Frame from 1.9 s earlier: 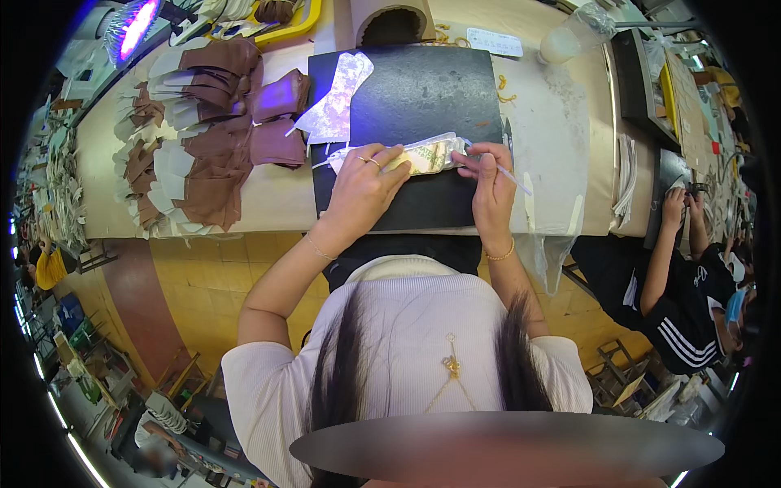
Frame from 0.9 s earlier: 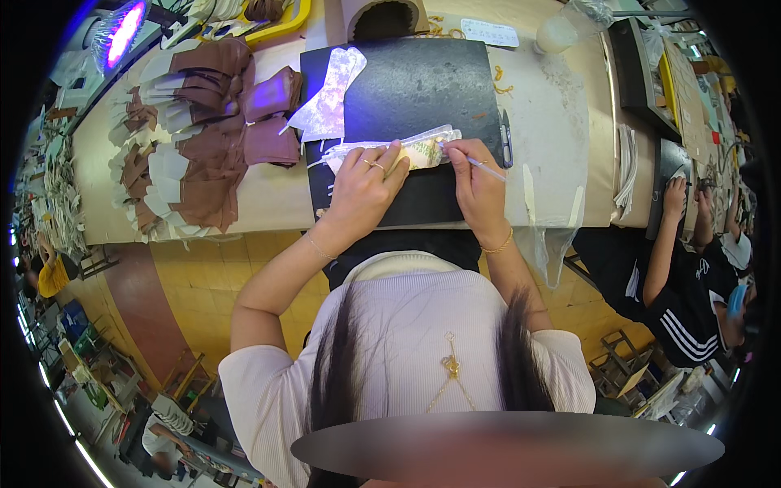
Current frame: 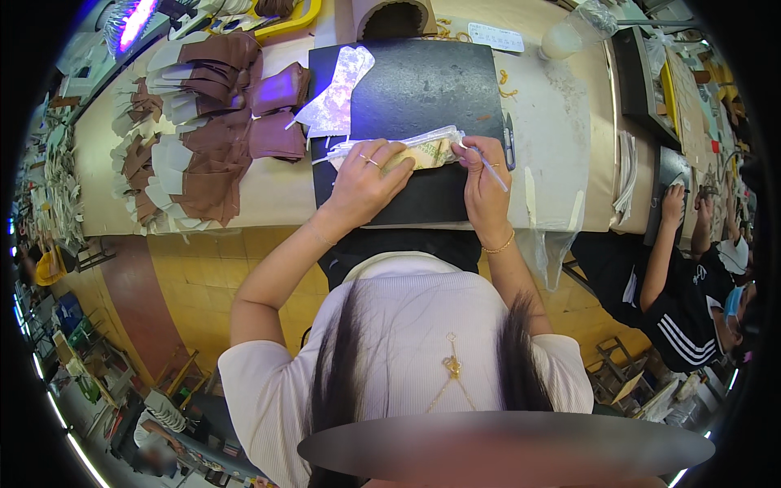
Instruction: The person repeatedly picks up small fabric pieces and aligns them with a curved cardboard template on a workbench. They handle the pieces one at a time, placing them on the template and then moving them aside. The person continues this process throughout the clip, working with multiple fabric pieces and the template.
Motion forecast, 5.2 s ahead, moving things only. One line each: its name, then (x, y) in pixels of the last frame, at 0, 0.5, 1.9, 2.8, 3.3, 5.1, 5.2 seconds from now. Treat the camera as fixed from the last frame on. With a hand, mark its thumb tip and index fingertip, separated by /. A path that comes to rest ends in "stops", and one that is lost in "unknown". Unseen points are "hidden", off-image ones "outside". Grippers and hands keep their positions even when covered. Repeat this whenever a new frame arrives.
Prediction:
slim marking pen: (488, 167) (486, 162) (493, 160) (496, 168) (493, 164) (475, 172) (471, 175)
slotted cardboard template: (414, 156) (342, 73) (422, 150) (421, 148) (339, 76) (419, 156) (420, 156)
silver fabric piece: (393, 152) (333, 86) (334, 92) (334, 92) hidden hidden hidden
silver fabric piece: hidden (397, 156) (400, 151) (399, 152) (332, 88) (326, 98) (326, 98)
left hand: (405, 172)/(407, 161) (353, 84)/(343, 72) (414, 169)/(417, 155) (412, 166)/(409, 154) (344, 85)/(332, 76) (415, 174)/(420, 160) (416, 174)/(421, 160)
right hand: (464, 147)/(463, 142) (465, 145)/(463, 139) (472, 143)/(469, 141) (480, 150)/(471, 146) (477, 150)/(469, 147) (454, 156)/(457, 150) (452, 161)/(455, 156)

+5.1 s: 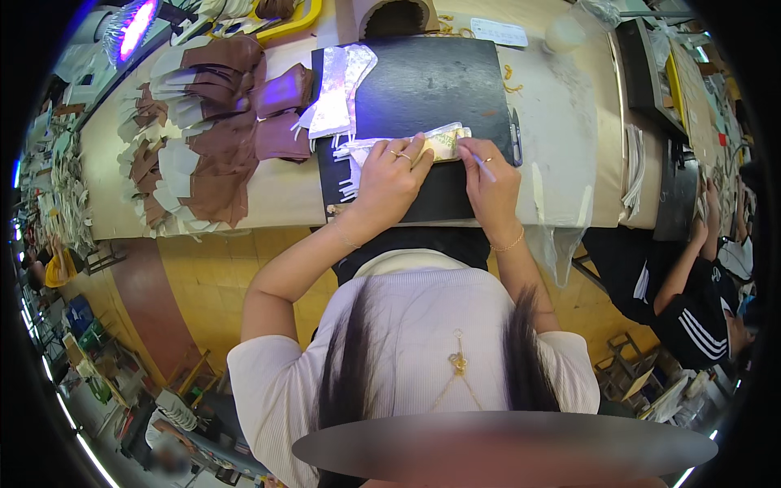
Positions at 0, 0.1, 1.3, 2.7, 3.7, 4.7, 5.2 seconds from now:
slim marking pen: (481, 165) (477, 167) (510, 154) (495, 147) (500, 152) (510, 157) (506, 155)
slotted cardboard template: (425, 149) (425, 149) (404, 119) (427, 139) (394, 107) (433, 141) (436, 141)
silver fabric piece: (403, 150) (402, 150) (337, 88) (337, 88) hidden hidden hidden
silver fabric piece: hidden hidden (416, 145) (409, 144) (324, 86) stops
left hand: (422, 167)/(426, 153) (423, 168)/(427, 153) (400, 135)/(395, 125) (424, 156)/(427, 146) (400, 123)/(389, 100) (431, 159)/(432, 146) (433, 158)/(437, 146)
right hand: (460, 149)/(462, 143) (458, 154)/(460, 149) (497, 140)/(483, 133) (480, 135)/(471, 130) (489, 139)/(478, 128) (502, 146)/(491, 131) (494, 143)/(482, 133)

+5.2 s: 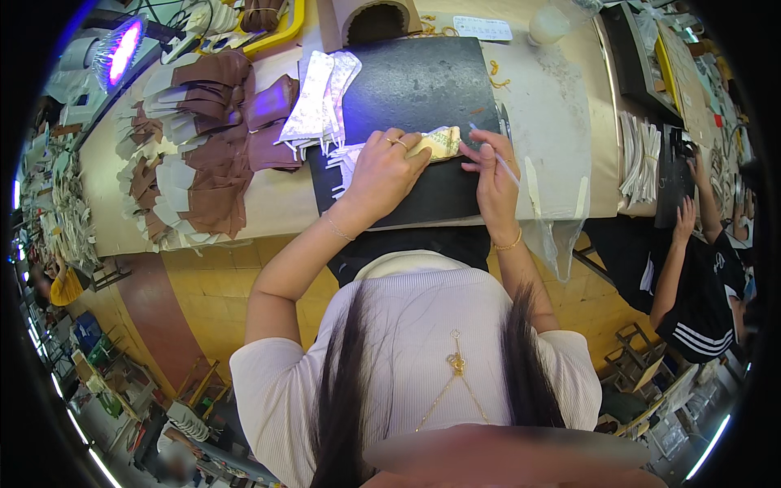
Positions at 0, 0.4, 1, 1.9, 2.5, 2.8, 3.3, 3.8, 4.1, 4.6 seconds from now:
slim marking pen: (497, 156) (475, 152) (495, 162) (491, 156) (490, 154) (474, 160) (492, 163) (484, 165) (489, 163) (499, 151)
slotted cardboard template: (426, 146) (424, 147) (409, 132) (419, 146) (422, 147) (419, 147) (422, 150) (346, 99) (315, 68) (425, 145)
silver fabric piece: (400, 152) (399, 153) (395, 140) (322, 96) (322, 96) (322, 96) (322, 96) (322, 96) hidden hidden
silver fabric piece: hidden hidden (420, 154) (398, 151) (399, 152) (397, 151) (399, 153) (338, 110) (311, 86) (321, 98)
left hand: (424, 164)/(427, 151) (425, 165)/(427, 152) (410, 146)/(401, 126) (413, 165)/(412, 153) (417, 168)/(418, 156) (418, 168)/(417, 156) (418, 168)/(417, 159) (364, 114)/(350, 101) (326, 80)/(315, 72) (422, 162)/(424, 152)
right hand: (484, 145)/(471, 136) (460, 146)/(458, 142) (476, 148)/(470, 143) (479, 145)/(466, 139) (475, 143)/(462, 138) (457, 147)/(453, 142) (472, 150)/(462, 144) (465, 152)/(457, 146) (475, 150)/(462, 144) (491, 141)/(473, 134)

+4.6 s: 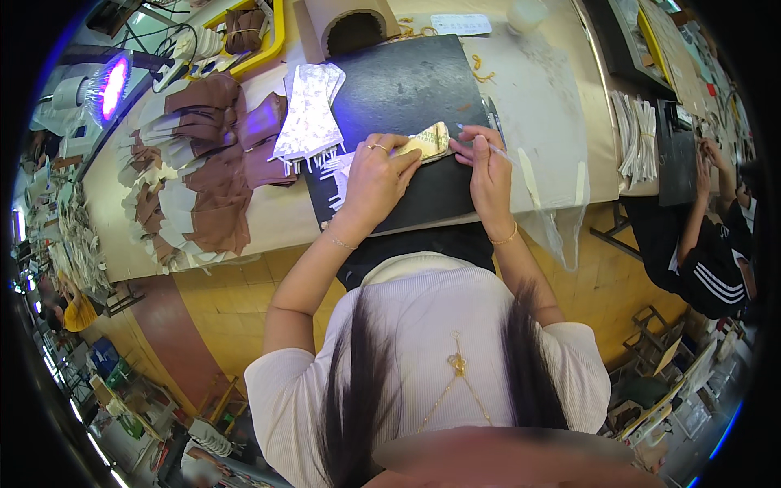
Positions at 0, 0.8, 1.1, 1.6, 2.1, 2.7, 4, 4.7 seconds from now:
slim marking pen: (489, 145) (487, 148) (476, 152) (481, 171) (485, 159) (485, 148) (479, 158) (472, 147)
slotted cardboard template: (416, 146) (418, 147) (417, 146) (417, 147) (368, 117) (416, 152) (417, 147) (359, 124)
silver fabric piece: (392, 156) (393, 156) (391, 155) (390, 157) (358, 130) (305, 115) stops
silver fabric piece: hidden hidden hidden hidden (395, 161) (394, 161) (392, 157) (363, 135)
left hand: (415, 164)/(416, 153) (412, 166)/(417, 155) (408, 168)/(418, 154) (415, 164)/(417, 151) (374, 133)/(361, 117) (406, 166)/(404, 155) (418, 164)/(419, 154) (367, 132)/(355, 111)
right hand: (480, 135)/(462, 131) (473, 138)/(460, 134) (458, 142)/(452, 139) (453, 159)/(450, 156) (468, 147)/(455, 144) (477, 140)/(461, 136) (461, 147)/(455, 145) (453, 140)/(444, 129)

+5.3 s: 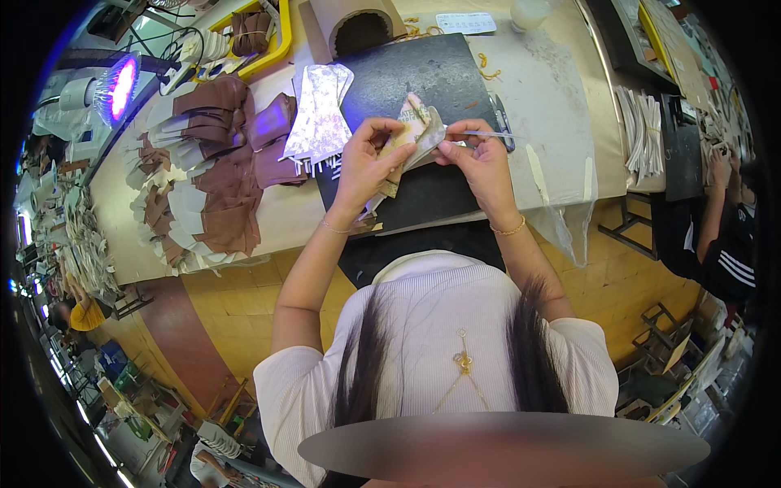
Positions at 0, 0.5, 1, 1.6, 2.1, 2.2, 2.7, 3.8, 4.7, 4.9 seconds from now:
slim marking pen: (483, 134) (484, 136) (478, 151) (484, 147) (499, 139) (495, 138) (494, 143) (470, 154) (502, 138) (501, 141)
slotted cardboard template: (403, 139) (380, 132) (403, 136) (285, 93) (369, 152) (393, 170) (409, 158) (409, 155) (417, 161) (410, 153)
stack of silver fabric pieces: (412, 151) (406, 155) (421, 150) (396, 161) (404, 152) stops
left hand: (412, 149)/(399, 125) (396, 145)/(378, 126) (417, 155)/(397, 106) (308, 106)/(276, 81) (370, 142)/(367, 122) (397, 160)/(390, 141) (415, 172)/(414, 156) (418, 171)/(418, 154) (418, 178)/(423, 162) (413, 168)/(415, 154)
right hand: (441, 143)/(447, 129) (444, 143)/(449, 134) (443, 147)/(444, 143) (459, 142)/(464, 133) (474, 134)/(479, 126) (471, 133)/(476, 125) (471, 137)/(474, 130) (443, 145)/(444, 142) (497, 127)/(483, 121) (492, 127)/(478, 122)

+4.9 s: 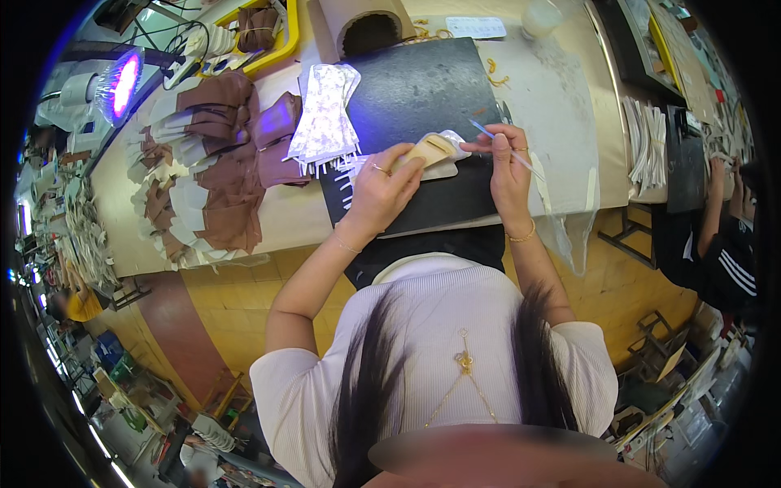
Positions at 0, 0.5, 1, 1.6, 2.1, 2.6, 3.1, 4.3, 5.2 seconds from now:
slim marking pen: (506, 149) (488, 159) (503, 153) (501, 154) (479, 184) (474, 197) (499, 170) (501, 166) (489, 165)
slotted cardboard template: (415, 157) (316, 99) (415, 169) (420, 168) (417, 169) (418, 169) (416, 163) (404, 157) (410, 160)
silver fabric piece: (403, 157) (318, 111) (322, 115) (322, 115) (322, 115) (322, 115) (322, 115) hidden hidden
silver fabric piece: (433, 171) (433, 171) (400, 171) (403, 171) (400, 172) (400, 172) (397, 168) (321, 116) (321, 116)
left hand: (417, 172)/(419, 158) (324, 109)/(314, 92) (406, 183)/(416, 166) (414, 188)/(422, 170) (408, 187)/(422, 170) (412, 187)/(424, 170) (408, 179)/(414, 167) (396, 168)/(398, 151) (407, 178)/(410, 166)
right hand: (498, 135)/(485, 129) (469, 145)/(457, 143) (488, 139)/(474, 138) (484, 140)/(472, 138) (456, 171)/(454, 167) (451, 184)/(458, 179) (486, 157)/(476, 147) (482, 148)/(475, 146) (468, 146)/(459, 145)

